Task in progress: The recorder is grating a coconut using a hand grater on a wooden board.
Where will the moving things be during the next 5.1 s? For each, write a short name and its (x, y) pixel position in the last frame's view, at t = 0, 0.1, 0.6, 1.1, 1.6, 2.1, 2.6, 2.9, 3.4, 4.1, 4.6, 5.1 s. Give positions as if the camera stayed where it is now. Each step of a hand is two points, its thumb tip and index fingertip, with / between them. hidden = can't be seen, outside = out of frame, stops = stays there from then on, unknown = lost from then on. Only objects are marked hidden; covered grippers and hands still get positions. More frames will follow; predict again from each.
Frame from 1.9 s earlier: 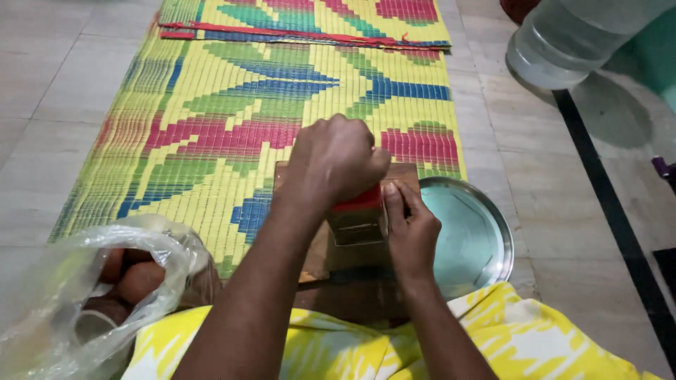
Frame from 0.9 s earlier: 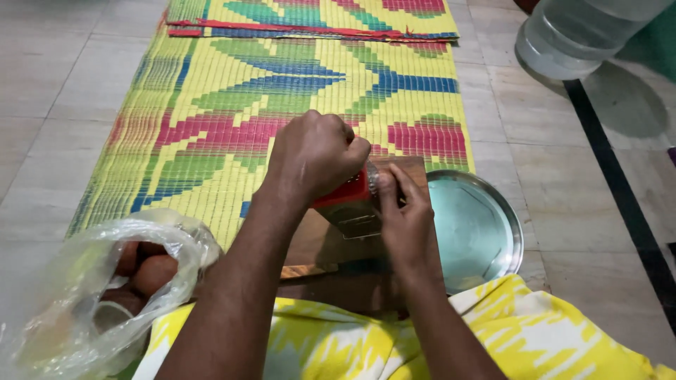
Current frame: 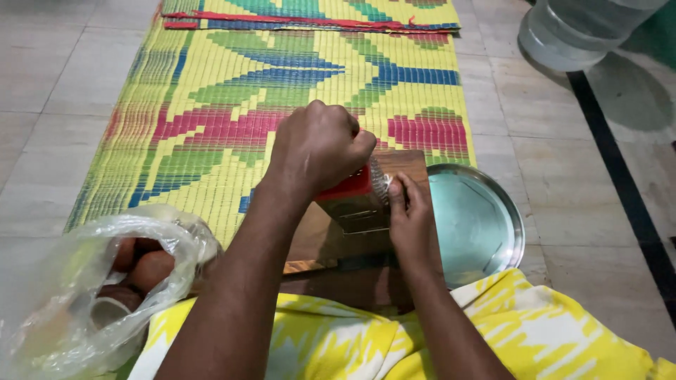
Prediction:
metal box grater with red top: (355, 195) (353, 197) (355, 197) (356, 195) (352, 197) (361, 200) (364, 198) (363, 192) (362, 197) (358, 204) (352, 198) (329, 197)
coconut piece with brown skin: (393, 185) (390, 187) (392, 177) (393, 180) (387, 171) (401, 158) (386, 155) (386, 154) (392, 158) (389, 165) (382, 164) (360, 173)
left hand: (363, 131)/(351, 140) (361, 133)/(349, 144) (359, 129)/(348, 140) (361, 128)/(353, 137) (365, 127)/(356, 134) (383, 126)/(368, 142) (376, 125)/(360, 142) (369, 121)/(358, 133) (377, 123)/(366, 133) (380, 130)/(362, 145) (369, 120)/(354, 142) (322, 136)/(315, 143)
right hand: (393, 185)/(398, 173) (390, 185)/(395, 174) (390, 175)/(392, 163) (393, 175)/(396, 165) (387, 168)/(389, 156) (400, 147)/(387, 137) (388, 151)/(384, 145) (386, 151)/(382, 141) (387, 151)/(385, 142) (390, 169)/(389, 155) (384, 168)/(384, 153) (354, 175)/(364, 152)

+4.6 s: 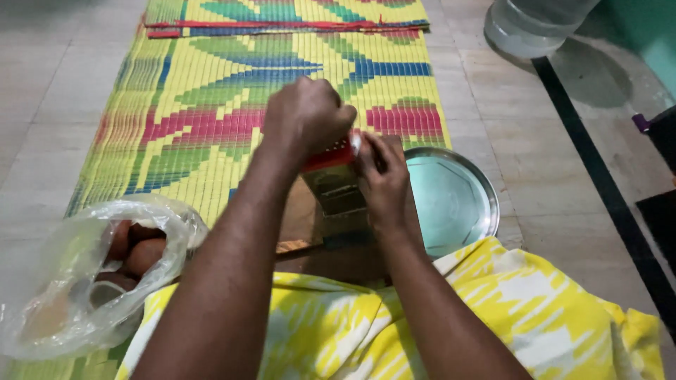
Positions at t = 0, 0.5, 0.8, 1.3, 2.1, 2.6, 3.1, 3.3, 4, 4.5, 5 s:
metal box grater with red top: (335, 176) (313, 175) (314, 172) (314, 172) (324, 179) stops
coconut piece with brown skin: (360, 144) (341, 154) (354, 166) (346, 160) (372, 153) (392, 143) (398, 180) (386, 172) (358, 155) (356, 157) (360, 160)
left hand: (345, 103)/(333, 125) (303, 118)/(298, 127) (289, 122)/(286, 126) (292, 120)/(290, 134) (304, 119)/(301, 130) (306, 118)/(302, 132) (306, 118)/(303, 131) (313, 118)/(305, 139) (317, 115)/(310, 127) (321, 116)/(313, 123) (322, 115)/(316, 126)
right hand: (362, 147)/(362, 134) (336, 155)/(343, 134) (351, 164)/(357, 149) (338, 163)/(344, 142) (390, 120)/(372, 140) (391, 141)/(373, 136) (441, 135)/(390, 123) (415, 131)/(372, 144) (365, 120)/(350, 135) (360, 145)/(359, 151) (363, 149)/(364, 154)

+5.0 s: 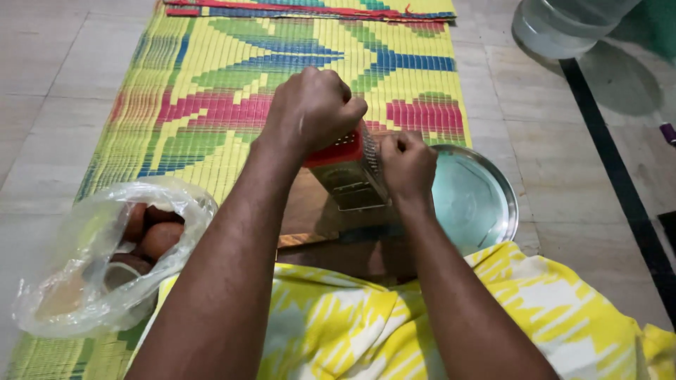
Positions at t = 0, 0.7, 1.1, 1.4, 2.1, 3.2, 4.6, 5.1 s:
coconut piece with brown skin: (387, 148) (381, 135) (377, 134) (390, 157) (381, 134) (373, 135) (378, 146) (379, 146)
right hand: (391, 136)/(390, 142) (388, 126)/(385, 138) (386, 122)/(384, 131) (395, 146)/(397, 152) (389, 124)/(389, 135) (380, 143)/(380, 119) (379, 160)/(384, 125) (380, 161)/(385, 129)

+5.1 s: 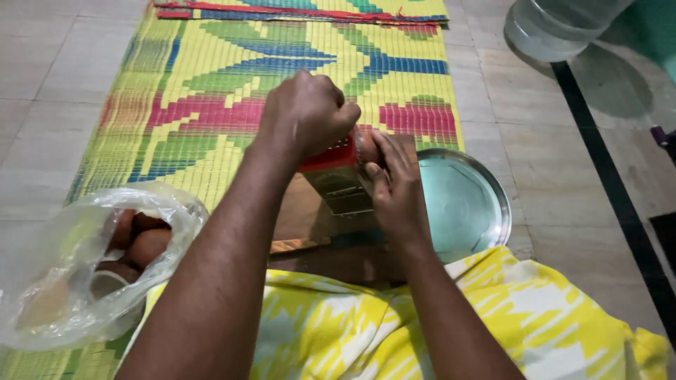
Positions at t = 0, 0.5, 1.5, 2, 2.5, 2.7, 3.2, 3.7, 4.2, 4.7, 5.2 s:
coconut piece with brown skin: (369, 149) (367, 143) (367, 148) (368, 149) (369, 144) (376, 163) (379, 160) (378, 164) (378, 162) (373, 138) (378, 146)
right hand: (371, 164)/(374, 132) (368, 159)/(373, 126) (368, 161)/(373, 131) (371, 162)/(377, 132) (370, 156)/(375, 129) (376, 172)/(383, 150) (378, 166)/(385, 146) (378, 170)/(386, 152) (379, 168)/(386, 149) (375, 143)/(382, 120) (378, 151)/(382, 125)

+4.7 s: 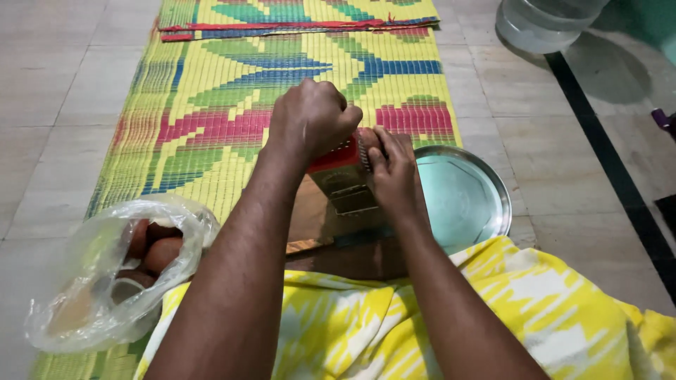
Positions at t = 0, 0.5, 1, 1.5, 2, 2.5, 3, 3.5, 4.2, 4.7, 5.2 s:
coconut piece with brown skin: (370, 144) (375, 151) (374, 159) (375, 156) (375, 153) (380, 168) (380, 168) (383, 162) (381, 169) (377, 159) (388, 173)
left hand: (347, 104)/(338, 118) (350, 103)/(341, 116) (351, 105)/(340, 120) (351, 106)/(341, 117) (356, 108)/(346, 118) (351, 107)/(341, 117) (350, 108)/(342, 122) (360, 108)/(349, 122) (326, 109)/(319, 126) (329, 109)/(325, 121) (332, 107)/(327, 118)
right hand: (372, 148)/(377, 125) (375, 155)/(376, 131) (368, 181)/(375, 138) (374, 179)/(375, 138) (375, 174)/(375, 131) (382, 184)/(381, 146) (383, 188)/(379, 153) (382, 180)/(379, 146) (388, 159)/(383, 145) (394, 165)/(381, 134) (403, 175)/(392, 149)

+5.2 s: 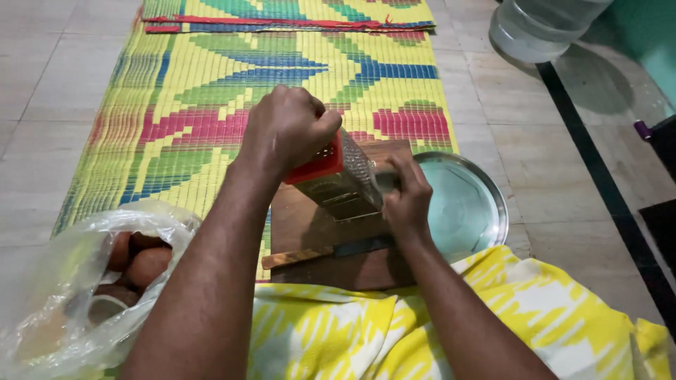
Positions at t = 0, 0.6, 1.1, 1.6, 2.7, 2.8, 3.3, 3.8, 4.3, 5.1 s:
coconut piece with brown skin: (384, 179) (385, 177) (384, 179) (374, 164) (363, 151) (366, 168) (365, 181) (369, 177) stops
left hand: (330, 109)/(323, 120) (332, 109)/(323, 120) (336, 111)/(327, 119) (340, 109)/(330, 122) (341, 110)/(331, 128) (340, 109)/(332, 124) (337, 113)/(328, 123) (340, 109)/(331, 120) (337, 110)/(330, 121) (342, 99)/(323, 117)
right hand: (400, 182)/(389, 155) (399, 182)/(389, 153) (395, 180)/(391, 156) (385, 173)/(379, 144) (357, 152)/(365, 129) (362, 163)/(368, 139) (357, 172)/(365, 156) (363, 169)/(370, 151) (365, 173)/(372, 151) (383, 182)/(377, 153)

